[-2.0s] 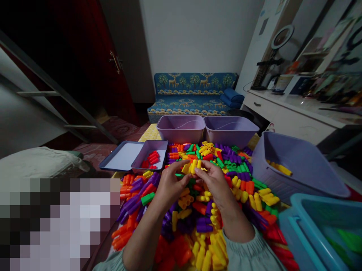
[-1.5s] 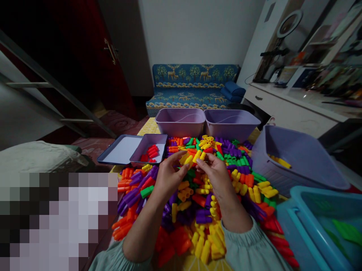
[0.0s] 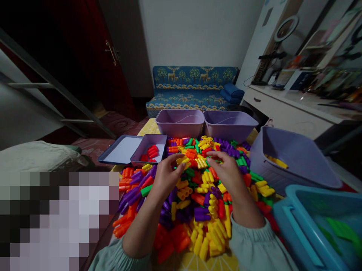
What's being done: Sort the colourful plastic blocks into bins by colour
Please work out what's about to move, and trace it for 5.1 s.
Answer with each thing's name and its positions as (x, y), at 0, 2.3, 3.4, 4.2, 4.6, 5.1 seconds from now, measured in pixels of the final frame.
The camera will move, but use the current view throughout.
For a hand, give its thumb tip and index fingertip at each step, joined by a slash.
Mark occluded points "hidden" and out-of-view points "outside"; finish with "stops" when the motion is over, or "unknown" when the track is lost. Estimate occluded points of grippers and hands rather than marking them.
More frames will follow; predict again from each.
red plastic block: hidden (222, 177) (222, 177) (216, 174) (194, 164) (164, 150)
left hand: (186, 163)/(185, 156) (199, 179)/(206, 176) (198, 171)/(192, 175) (185, 166)/(184, 164) (201, 169)/(195, 156) (168, 155)/(163, 149)

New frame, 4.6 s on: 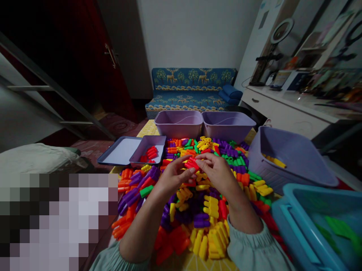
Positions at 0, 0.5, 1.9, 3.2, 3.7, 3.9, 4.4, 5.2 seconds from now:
red plastic block: (192, 164) (163, 151) hidden hidden hidden hidden hidden hidden
yellow four-tube block: hidden hidden (193, 170) (269, 149) hidden hidden hidden hidden
red plastic block: hidden hidden hidden (212, 179) (212, 179) (212, 179) (210, 170) (192, 166)
left hand: (199, 169)/(194, 156) (167, 156)/(162, 150) (180, 171)/(183, 164) (183, 164)/(184, 157) (200, 184)/(206, 170) (200, 187)/(210, 178) (198, 184)/(207, 175) (197, 168)/(197, 163)
right hand: (196, 161)/(194, 160) (199, 157)/(199, 156) (193, 175)/(189, 165) (262, 149)/(268, 148) (227, 150)/(226, 148) (214, 164)/(213, 161) (209, 170)/(207, 166) (194, 162)/(193, 160)

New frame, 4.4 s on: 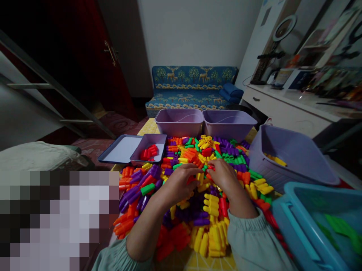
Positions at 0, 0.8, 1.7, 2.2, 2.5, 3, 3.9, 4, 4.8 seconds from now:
red plastic block: (210, 169) (193, 164) (148, 151) hidden hidden hidden hidden hidden hidden
small yellow plastic block: hidden hidden hidden hidden hidden hidden hidden (186, 173) (187, 162)
left hand: (199, 182)/(207, 173) (198, 167)/(198, 161) (150, 155)/(148, 149) (178, 166)/(180, 155) (178, 172)/(183, 159) (183, 172)/(190, 158) (181, 169)/(185, 160) (183, 172)/(186, 162) (191, 164)/(189, 160)
right hand: (209, 169)/(207, 165) (194, 160)/(194, 158) (203, 153)/(201, 153) (200, 160)/(198, 158) (192, 178)/(192, 163) (193, 175)/(187, 160) (190, 175)/(185, 165) (192, 173)/(186, 167) (190, 162)/(188, 159)

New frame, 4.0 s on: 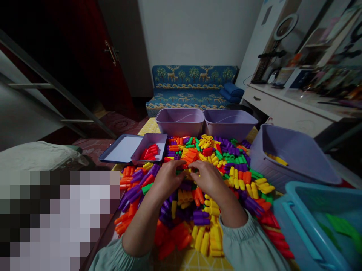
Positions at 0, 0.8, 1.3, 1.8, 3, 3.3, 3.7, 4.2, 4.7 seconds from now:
small yellow plastic block: (187, 172) (188, 161) (188, 161) (187, 161) (178, 111) hidden hidden hidden hidden
orange plastic block: hidden hidden hidden hidden hidden (188, 161) (189, 161) (191, 162) (184, 152)
left hand: (184, 172)/(187, 162) (193, 163)/(190, 160) (191, 163)/(190, 160) (192, 163)/(190, 160) (173, 112)/(175, 109) (181, 133)/(181, 131) (190, 169)/(190, 156) (190, 171)/(191, 155) (188, 156)/(188, 152)
right hand: (193, 173)/(187, 167) (191, 162)/(189, 158) (191, 162)/(189, 158) (191, 162)/(189, 159) (197, 157)/(198, 149) (198, 157)/(198, 150) (208, 160)/(207, 156) (197, 170)/(196, 155) (195, 162)/(194, 153)

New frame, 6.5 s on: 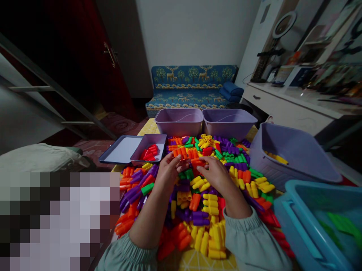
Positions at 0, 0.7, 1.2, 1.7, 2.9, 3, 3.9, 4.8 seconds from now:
yellow plastic block: hidden hidden hidden (188, 158) (268, 140) (278, 146) hidden hidden
left hand: (183, 155)/(181, 153) (174, 113)/(176, 113) (188, 161)/(193, 151) (191, 160)/(191, 150) (192, 155)/(189, 152) (192, 155)/(190, 152) (192, 156)/(189, 153) (190, 161)/(192, 161)
right hand: (199, 166)/(198, 159) (198, 167)/(198, 160) (199, 168)/(198, 161) (199, 165)/(198, 160) (268, 142)/(268, 144) (275, 145)/(276, 144) (248, 141)/(242, 140) (211, 170)/(211, 165)

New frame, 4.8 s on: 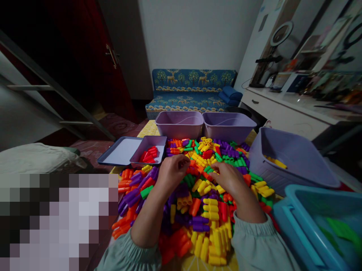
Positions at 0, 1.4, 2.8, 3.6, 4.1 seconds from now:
green plastic block: hidden (188, 159) (189, 156) (195, 162) (199, 161)
left hand: (190, 164)/(192, 164) (193, 160)/(189, 159) (194, 158)/(188, 155) (200, 165)/(196, 161) (190, 167)/(192, 160)
right hand: (212, 173)/(211, 168) (206, 177)/(202, 167) outside (192, 166)/(192, 157) (199, 163)/(198, 161)

